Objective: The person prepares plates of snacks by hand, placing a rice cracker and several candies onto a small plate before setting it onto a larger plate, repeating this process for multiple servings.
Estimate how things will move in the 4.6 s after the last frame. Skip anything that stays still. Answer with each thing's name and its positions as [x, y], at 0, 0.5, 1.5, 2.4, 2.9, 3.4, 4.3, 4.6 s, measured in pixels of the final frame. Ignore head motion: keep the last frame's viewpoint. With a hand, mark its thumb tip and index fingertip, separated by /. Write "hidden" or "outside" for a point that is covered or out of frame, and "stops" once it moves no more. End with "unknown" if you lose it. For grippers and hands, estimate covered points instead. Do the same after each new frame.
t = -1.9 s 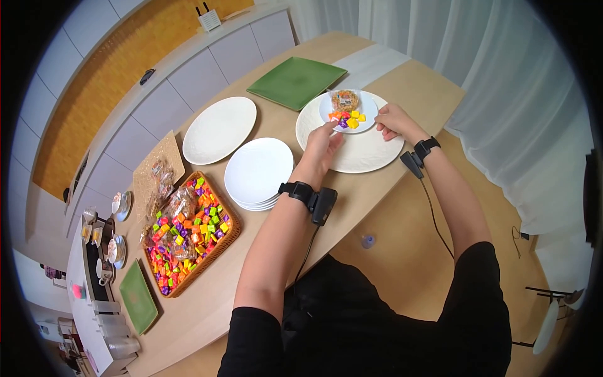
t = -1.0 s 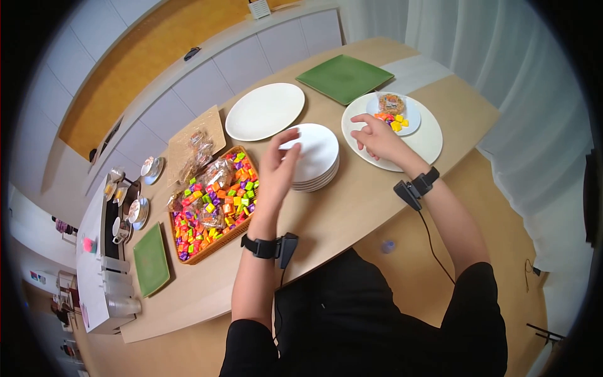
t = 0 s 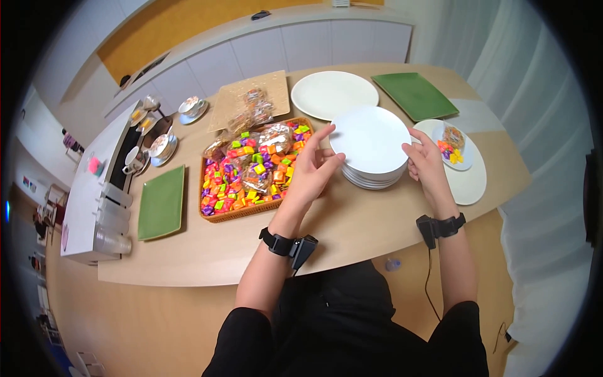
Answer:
small round white plate: [370, 139] [277, 144] [286, 143] [288, 142] [279, 163] [283, 153] [291, 140] [291, 141]
rice cracker in clear wrapper: [256, 176] [256, 176] [256, 179] [231, 148] [271, 140] [280, 134] [297, 118] [297, 118]
left hand: [341, 157]/[333, 128] [237, 151]/[236, 137] [270, 188]/[248, 169] [238, 164]/[216, 139] [272, 155]/[262, 121] [243, 144]/[235, 134] [271, 188]/[272, 178] [268, 196]/[270, 184]
right hand: [402, 146]/[402, 134] [312, 148]/[315, 154] [318, 149]/[318, 156] [320, 148]/[320, 155] [311, 155]/[315, 164] [317, 150]/[320, 160] [327, 142]/[326, 152] [326, 142]/[326, 153]

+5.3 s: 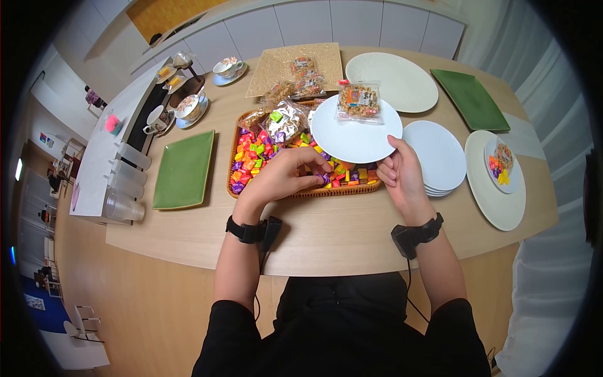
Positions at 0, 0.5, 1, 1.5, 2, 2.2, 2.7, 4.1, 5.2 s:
small round white plate: [356, 128] [356, 128] [356, 128] [350, 134] [359, 126] [358, 127] hidden hidden [347, 138]
rice cracker in clear wrapper: [359, 100] [359, 101] [359, 102] [351, 108] [363, 99] [363, 100] hidden hidden [342, 113]
pair of purple candies: hidden [321, 178] [313, 171] [338, 140] [347, 128] [346, 128] hidden hidden [336, 139]
pair of yellow candies: hidden hidden hidden hidden hidden hidden hidden [325, 181] [342, 152]
left hand: [321, 182]/[326, 172] [321, 185]/[326, 174] [309, 176]/[312, 170] [331, 134]/[332, 123] [312, 156]/[309, 153] [322, 173]/[318, 162] [326, 173]/[324, 164] [318, 186]/[327, 177] [329, 147]/[324, 137]

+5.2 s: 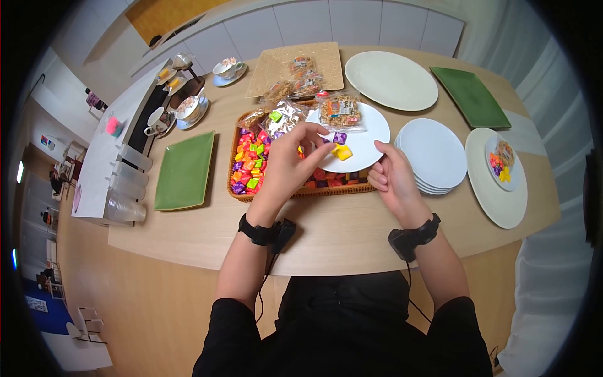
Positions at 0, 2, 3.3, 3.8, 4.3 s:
small round white plate: [346, 137] hidden [356, 128] hidden hidden
rice cracker in clear wrapper: [340, 112] hidden [350, 105] hidden hidden
pair of yellow candies: [341, 151] hidden [346, 139] hidden hidden
left hand: [328, 146]/[322, 137] [318, 181]/[315, 164] [319, 175]/[322, 161] [316, 167]/[317, 160] [314, 172]/[311, 167]

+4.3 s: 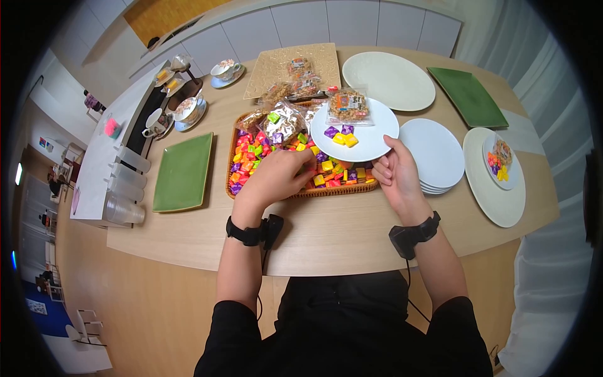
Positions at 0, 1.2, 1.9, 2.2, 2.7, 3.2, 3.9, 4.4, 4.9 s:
pink-red wrapped candies: hidden [303, 139] [318, 138] [325, 130] [324, 133] [321, 135] [321, 136] hidden hidden
pink-red wrapped candy: hidden hidden hidden [305, 184] [308, 168] [331, 139] [331, 140] hidden hidden
left hand: [313, 173]/[310, 168] [308, 149]/[301, 141] [304, 133]/[297, 125] [304, 166]/[300, 161] [307, 173]/[301, 163] [299, 144]/[293, 138] [300, 175]/[299, 162] [304, 176]/[297, 170] [309, 183]/[303, 178]

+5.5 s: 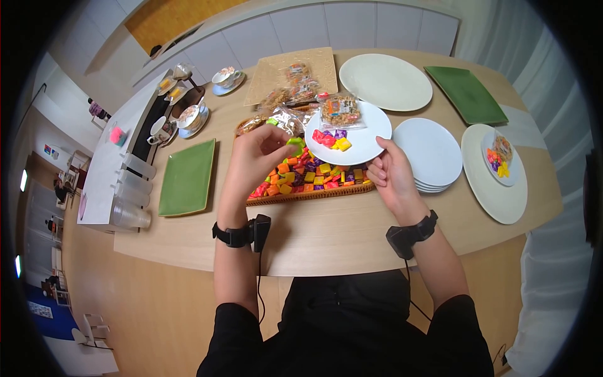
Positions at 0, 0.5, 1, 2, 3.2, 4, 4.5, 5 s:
rice cracker in clear wrapper: [340, 111] [336, 113] [348, 104] [348, 103] [336, 115] [349, 103] stops
pair of yellow candies: [342, 144] [339, 146] [348, 137] [347, 138] hidden [348, 134] stops
pink-red wrapped candies: [318, 136] [316, 139] [326, 127] [324, 127] hidden [325, 125] stops
pink-red wrapped candy: [328, 141] [326, 143] [335, 133] [334, 133] hidden [332, 130] stops
pair of green candies: [296, 144] [352, 137] [362, 128] [362, 128] [351, 137] [362, 127] stops
left hand: [294, 151]/[289, 146] [309, 126]/[308, 122] [319, 164]/[315, 163] [346, 172]/[343, 160] [329, 150]/[323, 139] [315, 156]/[313, 149] [320, 164]/[323, 157] [316, 164]/[317, 158]

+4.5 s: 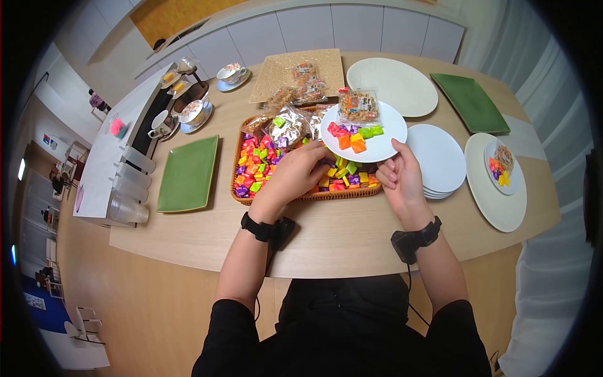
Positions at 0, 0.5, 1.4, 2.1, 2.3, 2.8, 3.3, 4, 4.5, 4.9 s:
pair of purple candies: hidden hidden hidden hidden hidden hidden hidden [355, 142] [370, 141] [369, 140]
left hand: [327, 166]/[331, 158] [324, 165]/[325, 159] [312, 168]/[311, 162] [312, 185]/[313, 170] [311, 185]/[312, 171] [311, 183]/[309, 172] [314, 183]/[307, 175] [354, 149]/[354, 139] [315, 127]/[313, 115] [311, 134]/[309, 119]

